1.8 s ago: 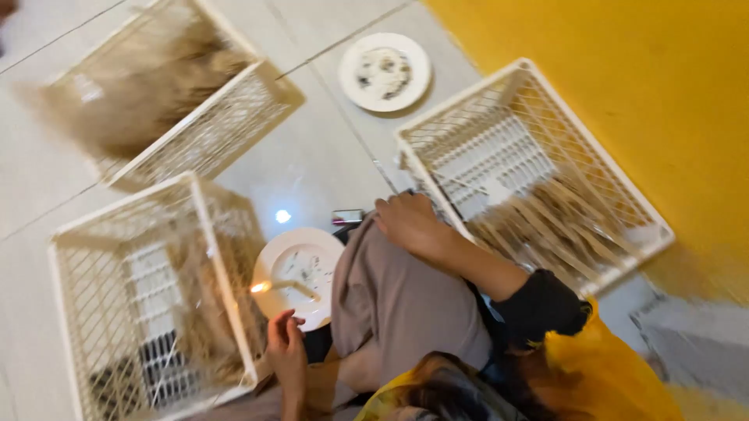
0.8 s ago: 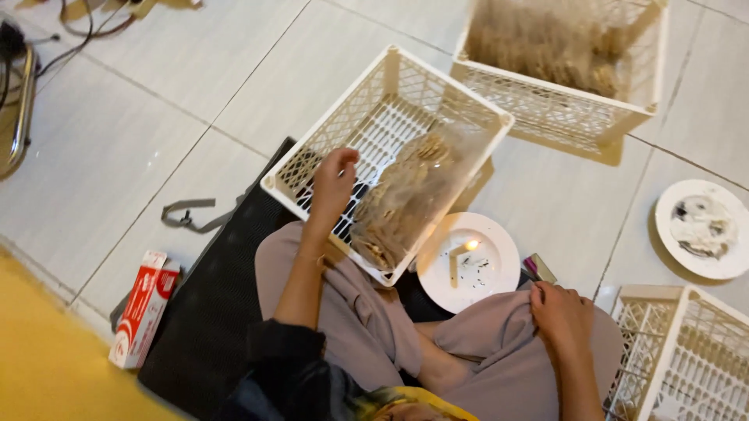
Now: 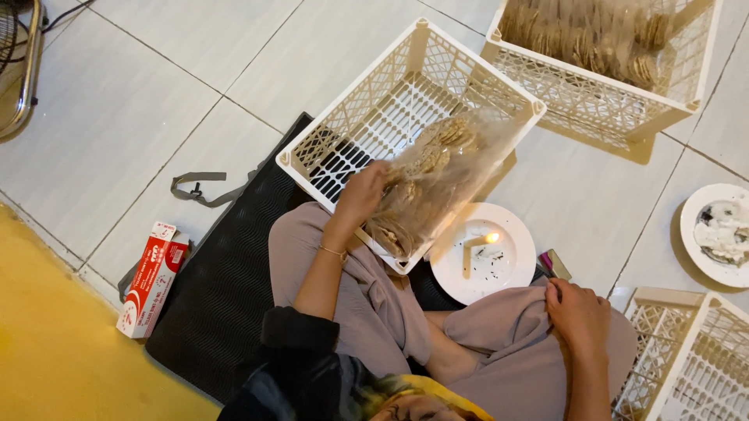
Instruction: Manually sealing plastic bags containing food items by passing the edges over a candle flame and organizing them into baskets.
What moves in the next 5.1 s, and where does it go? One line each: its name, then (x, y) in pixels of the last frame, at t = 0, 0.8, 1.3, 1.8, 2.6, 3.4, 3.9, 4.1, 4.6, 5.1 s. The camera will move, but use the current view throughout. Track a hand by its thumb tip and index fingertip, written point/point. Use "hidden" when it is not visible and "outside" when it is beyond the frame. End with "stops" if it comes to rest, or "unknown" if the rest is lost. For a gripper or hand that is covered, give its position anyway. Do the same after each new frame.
clear plastic bag of crackers: (400, 196) (480, 296) (474, 300) (483, 298) (474, 286) stops
left hand: (383, 169)/(392, 169) (466, 244)/(486, 247) (462, 258)/(472, 270) (475, 273)/(480, 278) (457, 251)/(457, 245) (399, 335)/(409, 296) (319, 401)/(341, 339) (268, 289)/(277, 257) (234, 266)/(236, 242) outside
right hand: (552, 288)/(553, 288) (486, 299)/(496, 268) (501, 280)/(501, 269) (518, 278)/(509, 274) (511, 284)/(512, 274) (509, 288)/(497, 280) (497, 292)/(504, 272) stops

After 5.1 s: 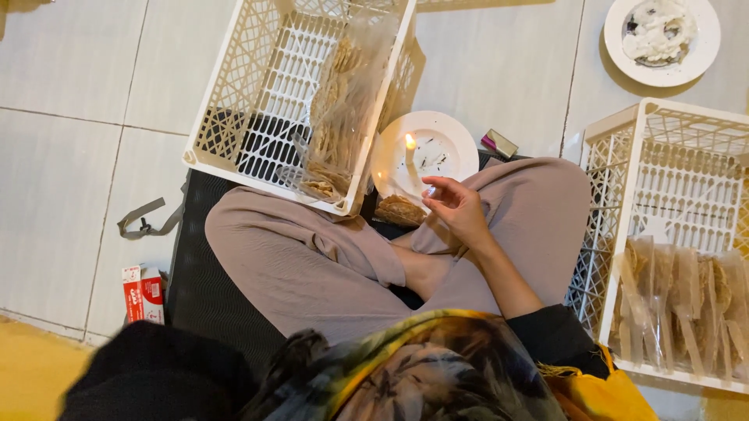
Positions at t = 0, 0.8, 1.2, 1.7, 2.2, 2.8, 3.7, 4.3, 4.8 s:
clear plastic bag of crackers: (400, 206) (403, 207) (409, 209) (408, 209) (424, 211) (422, 201) stops
left hand: (147, 394)/(102, 359) (379, 188)/(368, 164) (399, 195)/(392, 183) (393, 190)/(393, 189) (424, 189)/(421, 185) (417, 182)/(413, 193) (420, 186)/(414, 193) (420, 189)/(415, 196) (408, 193)/(404, 199)
right hand: (422, 203)/(424, 179) (423, 204)/(427, 182) (432, 195)/(436, 182) (434, 191)/(434, 189) (427, 195)/(428, 190) (450, 172)/(434, 175) (444, 175)/(433, 184) (428, 187)/(424, 187) (444, 181)/(438, 186)

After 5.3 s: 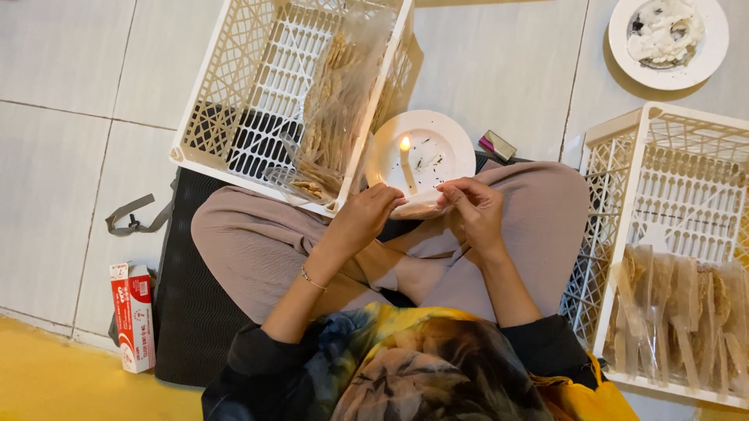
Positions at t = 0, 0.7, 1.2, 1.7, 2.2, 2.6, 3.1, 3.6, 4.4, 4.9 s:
left hand: (401, 202)/(400, 201) (389, 194)/(383, 205) (419, 201)/(419, 187) (414, 201)/(407, 205) (414, 198)/(412, 206) (408, 201)/(408, 207) (403, 198)/(403, 203) (397, 201)/(399, 205) (393, 209)/(396, 206) (387, 206)/(386, 208)
right hand: (446, 184)/(438, 188) (450, 178)/(443, 185) (422, 194)/(419, 200) (422, 197)/(420, 205) (433, 186)/(422, 195) (423, 195)/(420, 200) (427, 194)/(421, 194) (431, 193)/(425, 193) (445, 185)/(436, 186) (447, 185)/(436, 187)

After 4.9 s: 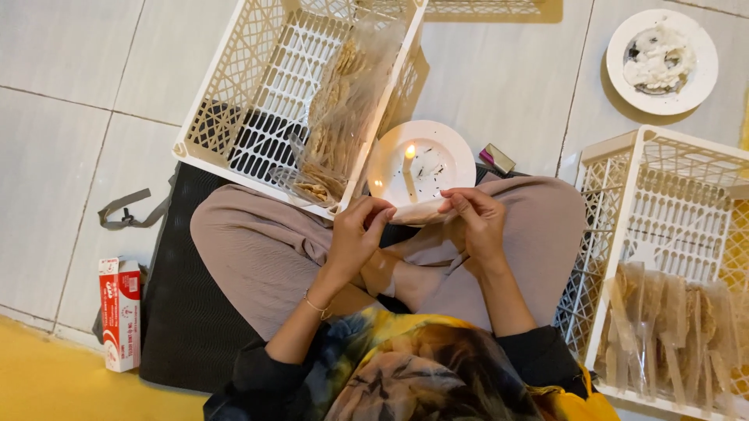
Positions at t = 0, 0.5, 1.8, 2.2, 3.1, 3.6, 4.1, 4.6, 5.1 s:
clear plastic bag of crackers: (419, 213) (401, 218) (424, 216) (425, 215) (414, 216) (415, 219) (419, 217) (423, 208) (422, 211)
left hand: (395, 209)/(394, 211) (372, 212)/(370, 213) (421, 206)/(413, 210) (416, 202)/(418, 215) (406, 207)/(404, 222) (409, 208)/(408, 208) (415, 209)/(413, 208) (413, 200)/(416, 201) (416, 200)/(417, 201)
right hand: (453, 192)/(442, 193) (432, 200)/(422, 201) (434, 198)/(423, 199) (440, 197)/(434, 188) (424, 210)/(425, 201) (424, 210)/(422, 213) (426, 204)/(425, 206) (435, 197)/(430, 196) (434, 198)/(427, 194)

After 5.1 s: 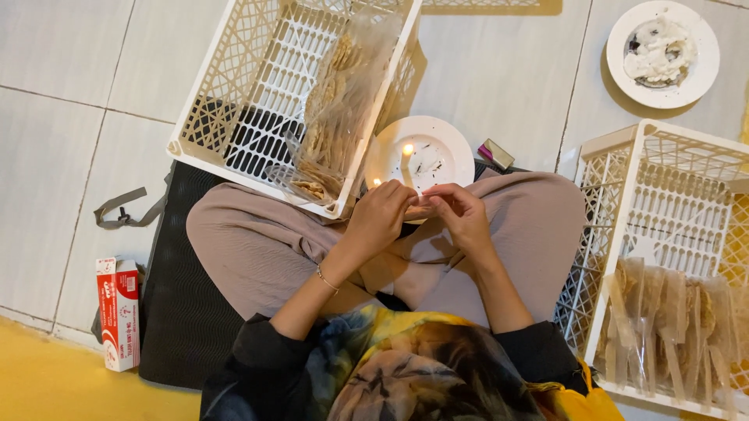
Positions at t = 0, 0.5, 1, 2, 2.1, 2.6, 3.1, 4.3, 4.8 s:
clear plastic bag of crackers: (419, 209) (423, 206) (420, 206) (416, 210) (417, 211) (423, 220) (420, 221) (396, 231) (399, 230)
left hand: (413, 198)/(414, 200) (405, 203)/(406, 202) (396, 200)/(398, 198) (392, 206)/(391, 200) (400, 205)/(402, 197) (420, 208)/(417, 210) (415, 210)/(410, 214) (380, 224)/(370, 232) (379, 231)/(359, 242)
right hand: (431, 196)/(424, 192) (450, 186)/(442, 189) (451, 185)/(443, 188) (440, 192)/(433, 193) (434, 196)/(429, 197) (432, 200)/(424, 205) (422, 207)/(417, 209) (420, 208)/(414, 214) (421, 210)/(416, 215)

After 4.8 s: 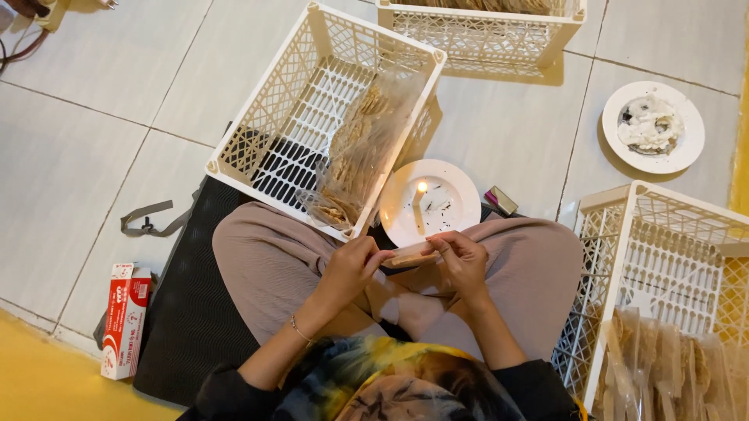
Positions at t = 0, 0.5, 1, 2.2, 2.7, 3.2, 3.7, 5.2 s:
clear plastic bag of crackers: (411, 255) (405, 258) (421, 266) (419, 253) (420, 251) (425, 252) (425, 249) (430, 267)
left hand: (393, 253)/(373, 262) (389, 252)/(364, 263) (420, 249)/(416, 245) (417, 240)/(414, 248) (417, 241)/(416, 247) (420, 244)/(419, 245) (409, 237)/(407, 243) (395, 238)/(403, 240)
right hand: (432, 239)/(427, 243) (426, 242)/(420, 247) (422, 247)/(415, 253) (430, 245)/(423, 248) (433, 241)/(422, 244) (439, 231)/(432, 251) (458, 222)/(446, 244) (469, 222)/(448, 228)

